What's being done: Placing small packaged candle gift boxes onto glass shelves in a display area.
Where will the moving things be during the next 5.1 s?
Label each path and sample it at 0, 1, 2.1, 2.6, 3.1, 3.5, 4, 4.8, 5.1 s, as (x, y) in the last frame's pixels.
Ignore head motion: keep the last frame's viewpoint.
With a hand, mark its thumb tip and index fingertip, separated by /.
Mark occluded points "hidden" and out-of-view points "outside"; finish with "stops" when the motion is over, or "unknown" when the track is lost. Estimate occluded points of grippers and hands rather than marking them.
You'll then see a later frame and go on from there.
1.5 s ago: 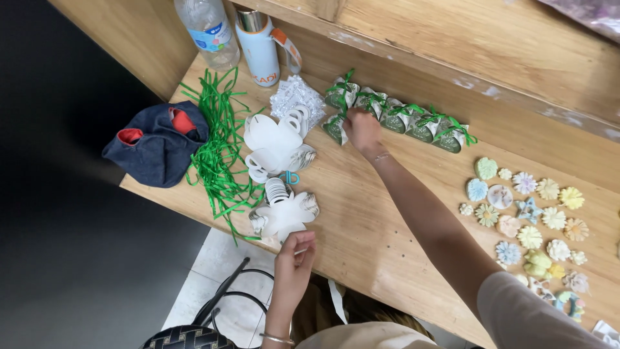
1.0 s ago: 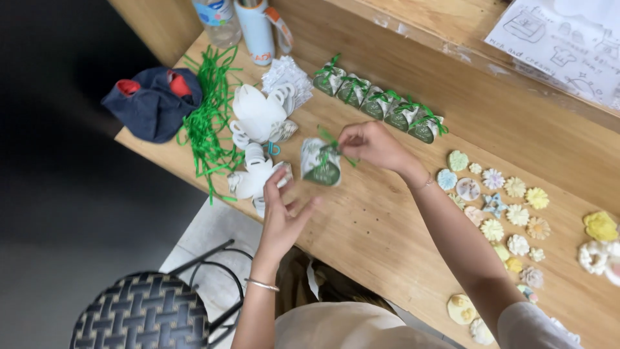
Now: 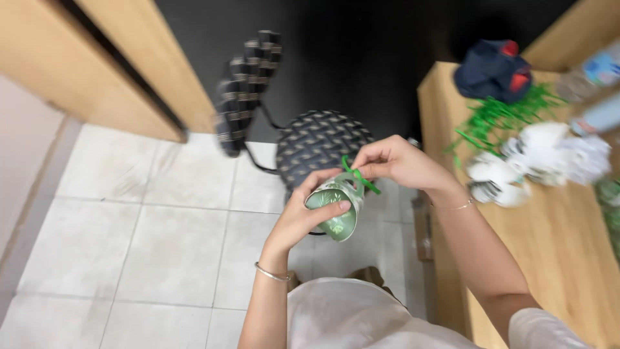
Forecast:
green and white leaf-print gift box with green ribbon: (336, 206) (35, 263) outside outside outside hidden hidden hidden hidden
left hand: (347, 206)/(341, 174) (31, 258)/(2, 261) outside outside unknown
right hand: (358, 173)/(352, 175) (11, 220)/outside outside outside outside unknown

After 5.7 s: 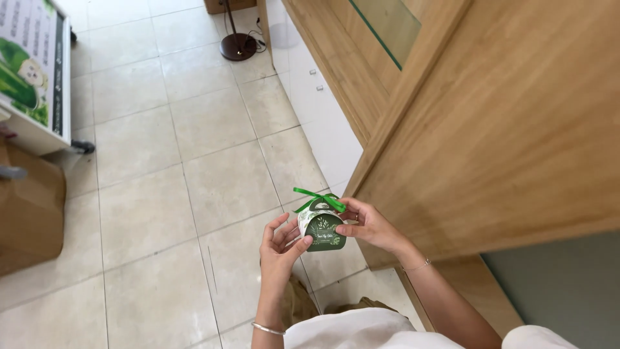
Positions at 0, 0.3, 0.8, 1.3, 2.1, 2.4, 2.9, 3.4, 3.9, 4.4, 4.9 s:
green and white leaf-print gift box with green ribbon: (322, 226) (299, 138) (295, 35) outside outside outside outside outside outside hidden hidden
left hand: (308, 239)/(289, 216) (283, 138)/(273, 123) (276, 27)/(275, 15) outside outside outside outside outside (297, 7)/(306, 6) (266, 89)/(276, 95) (273, 211)/(283, 222)
right hand: (338, 230)/(329, 205) (310, 138)/(311, 125) (302, 34)/(310, 25) outside outside outside outside outside (287, 53)/(293, 55) (208, 148)/(214, 154) (184, 264)/(188, 271)

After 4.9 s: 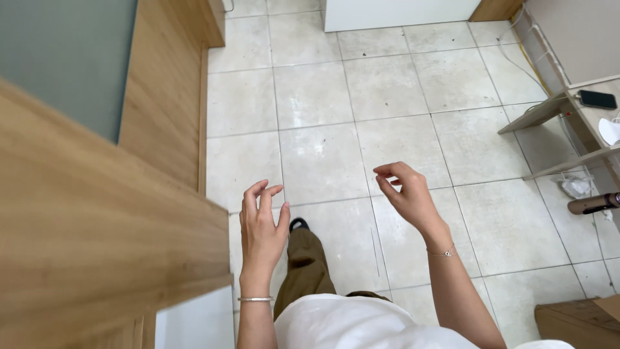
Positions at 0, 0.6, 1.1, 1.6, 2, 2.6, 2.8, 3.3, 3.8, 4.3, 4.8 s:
left hand: (286, 204)/(279, 189) (266, 26)/(262, 15) outside outside outside outside outside outside outside outside outside
right hand: (378, 177)/(375, 172) (364, 18)/(364, 16) outside outside outside outside outside outside outside outside outside

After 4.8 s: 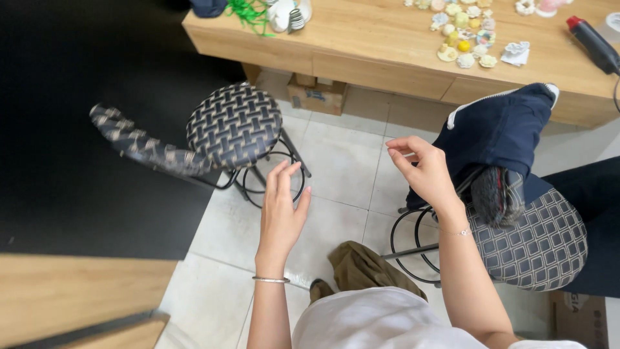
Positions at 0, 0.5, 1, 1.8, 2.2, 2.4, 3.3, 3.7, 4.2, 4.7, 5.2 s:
green and white leaf-print gift box with green ribbon: hidden outside outside outside outside outside outside outside outside outside (304, 20)
left hand: (307, 188)/(297, 164) (327, 58)/(322, 37) outside outside outside outside outside outside outside outside (290, 29)/(295, 33)
right hand: (391, 151)/(389, 144) (399, 38)/(399, 32) outside outside outside outside outside outside outside outside outside/(286, 15)

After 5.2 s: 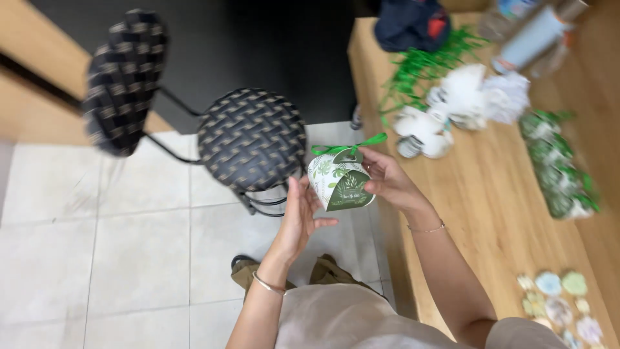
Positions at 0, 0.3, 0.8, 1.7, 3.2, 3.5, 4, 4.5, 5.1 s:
green and white leaf-print gift box with green ribbon: (341, 180) (201, 193) outside outside hidden hidden hidden hidden hidden
left hand: (290, 178)/(324, 174) (203, 224)/(169, 180) outside outside unknown
right hand: (369, 187)/(351, 150) (224, 184)/(213, 156) outside outside unknown

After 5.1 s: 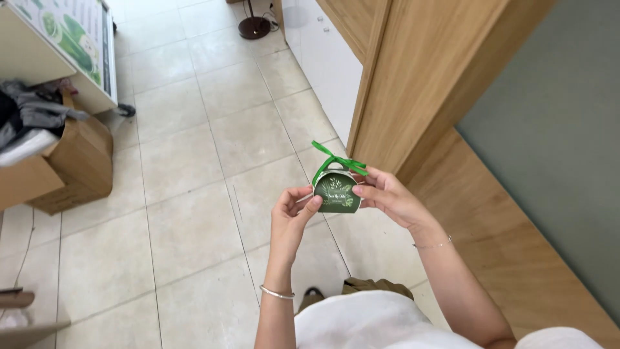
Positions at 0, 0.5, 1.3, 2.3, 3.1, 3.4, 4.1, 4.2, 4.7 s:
green and white leaf-print gift box with green ribbon: (336, 190) (300, 78) outside outside outside outside outside outside hidden
left hand: (319, 201)/(312, 194) (284, 75)/(281, 76) outside outside outside outside outside outside (285, 15)/(289, 18)
right hand: (357, 187)/(344, 168) (310, 69)/(309, 66) outside outside outside outside outside outside (249, 33)/(255, 39)

